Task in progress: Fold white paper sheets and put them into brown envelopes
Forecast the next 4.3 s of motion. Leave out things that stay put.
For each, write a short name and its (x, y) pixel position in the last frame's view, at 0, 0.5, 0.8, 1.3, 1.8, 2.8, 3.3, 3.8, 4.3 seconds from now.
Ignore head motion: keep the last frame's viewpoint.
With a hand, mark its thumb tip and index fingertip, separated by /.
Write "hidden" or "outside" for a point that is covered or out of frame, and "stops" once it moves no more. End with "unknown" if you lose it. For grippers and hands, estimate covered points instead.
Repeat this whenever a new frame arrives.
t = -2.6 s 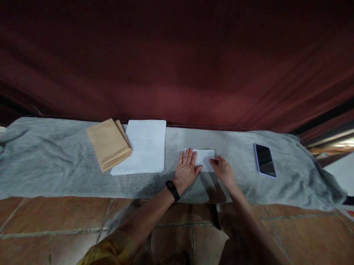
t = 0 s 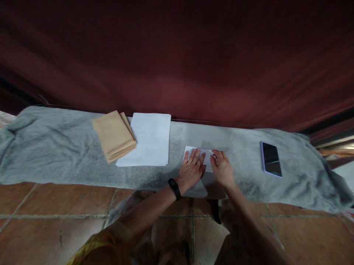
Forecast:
left hand: (204, 167)/(205, 155) (202, 168)/(205, 154) (202, 167)/(204, 153) (201, 168)/(202, 155) (200, 167)/(200, 155) (202, 163)/(200, 150) (198, 164)/(202, 151) (193, 161)/(193, 149) (196, 158)/(194, 146)
right hand: (212, 157)/(210, 152) (198, 162)/(198, 150) (199, 162)/(199, 150) (200, 162)/(200, 151) (202, 162)/(204, 152) (208, 161)/(210, 151) (199, 162)/(200, 151) (202, 162)/(204, 151) (202, 163)/(206, 151)

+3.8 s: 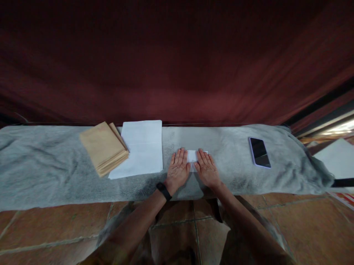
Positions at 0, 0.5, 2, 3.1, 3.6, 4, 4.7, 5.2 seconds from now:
left hand: (188, 164)/(187, 152) (190, 161)/(187, 149) (190, 167)/(188, 155) (185, 170)/(190, 165) (185, 152)/(185, 147) (182, 160)/(186, 152) (197, 174)/(192, 159) (196, 177)/(192, 161)
right hand: (196, 164)/(197, 153) (197, 164)/(199, 153) (198, 164)/(199, 153) (213, 169)/(202, 158) (211, 156)/(207, 160) (208, 160)/(208, 157) (199, 167)/(199, 156) (203, 167)/(206, 155)

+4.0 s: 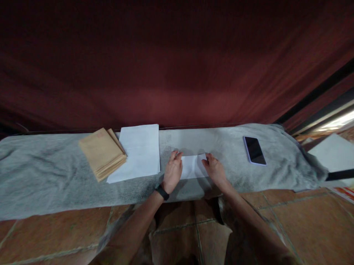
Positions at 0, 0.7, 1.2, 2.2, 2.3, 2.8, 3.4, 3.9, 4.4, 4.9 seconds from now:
brown envelope: (101, 151) (101, 151) (101, 151) (101, 151) (101, 151) (101, 151) (101, 151) (100, 150) (88, 156) (89, 156)
left hand: (179, 162)/(183, 153) (194, 174)/(189, 160) (193, 177)/(189, 162) (189, 175)/(188, 162) (191, 175)/(191, 162) (194, 177)/(194, 164) (163, 167)/(164, 158) (106, 168)/(111, 166) (104, 168)/(106, 164) (105, 163)/(103, 168)
right hand: (205, 161)/(205, 158) (196, 168)/(196, 157) (200, 167)/(202, 155) (195, 171)/(196, 160) (195, 171)/(196, 160) (191, 169)/(190, 158) (192, 170)/(193, 157) stops

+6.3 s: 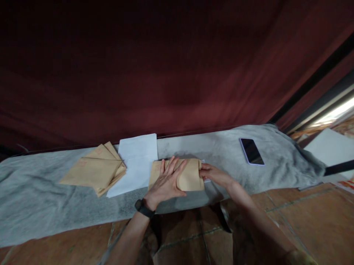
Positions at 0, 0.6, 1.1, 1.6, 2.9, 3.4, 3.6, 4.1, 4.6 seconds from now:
folded white paper sheet: (202, 165) (202, 165) (202, 165) (202, 165) (202, 165) (202, 165) (202, 165) (202, 165) (193, 173)
brown envelope: (176, 175) (176, 174) (176, 174) (169, 172) (187, 176) (192, 185) (192, 185) (166, 171) (160, 173)
left hand: (185, 194)/(185, 161) (183, 185)/(186, 162) (186, 186)/(188, 162) (188, 188)/(188, 163) (186, 189)/(189, 163) (192, 199)/(198, 175) (192, 197)/(199, 176) (171, 180)/(170, 158) (162, 186)/(163, 161)
right hand: (197, 177)/(192, 173) (200, 169)/(199, 165) (199, 167)/(196, 167) (192, 171)/(191, 170) (207, 176)/(202, 174) unknown

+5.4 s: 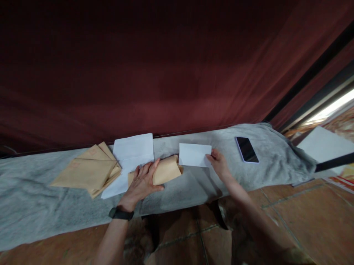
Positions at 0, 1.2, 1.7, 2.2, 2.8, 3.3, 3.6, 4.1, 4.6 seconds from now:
brown envelope: (155, 173) (175, 171) (175, 170) (181, 157) (181, 155) (182, 155) (186, 156) (185, 161) (185, 163)
left hand: (160, 185)/(158, 160) (180, 184)/(178, 158) (180, 182)/(179, 158) (178, 167)/(169, 162) (180, 169)/(165, 159) (188, 172)/(180, 162) (184, 173)/(174, 161) (180, 173)/(180, 165) (192, 151)/(193, 143)
right hand: (207, 156)/(207, 155) (193, 167)/(192, 171) (195, 166)/(195, 163) (199, 164)/(198, 163) (199, 167)/(196, 165) (199, 167)/(197, 166) (204, 166)/(201, 164) (193, 176)/(190, 164) (191, 176)/(190, 164)

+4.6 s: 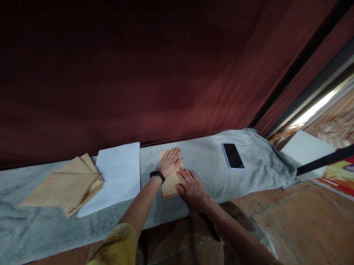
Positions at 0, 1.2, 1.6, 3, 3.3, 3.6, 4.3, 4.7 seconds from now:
brown envelope: (172, 172) (171, 170) (171, 171) (171, 170) (183, 156) (176, 167) stops
left hand: (180, 160)/(181, 151) (177, 194)/(185, 187) (177, 194)/(184, 187) (169, 187)/(159, 168) (167, 178)/(167, 169) (179, 185)/(177, 178) (168, 187)/(172, 180) (188, 208)/(189, 189)
right hand: (178, 187)/(177, 174) (175, 175)/(172, 168) (174, 163)/(176, 154) (173, 197)/(176, 180) (189, 174)/(185, 178) (183, 183)/(178, 194) (173, 178)/(169, 172) (168, 162)/(166, 154)

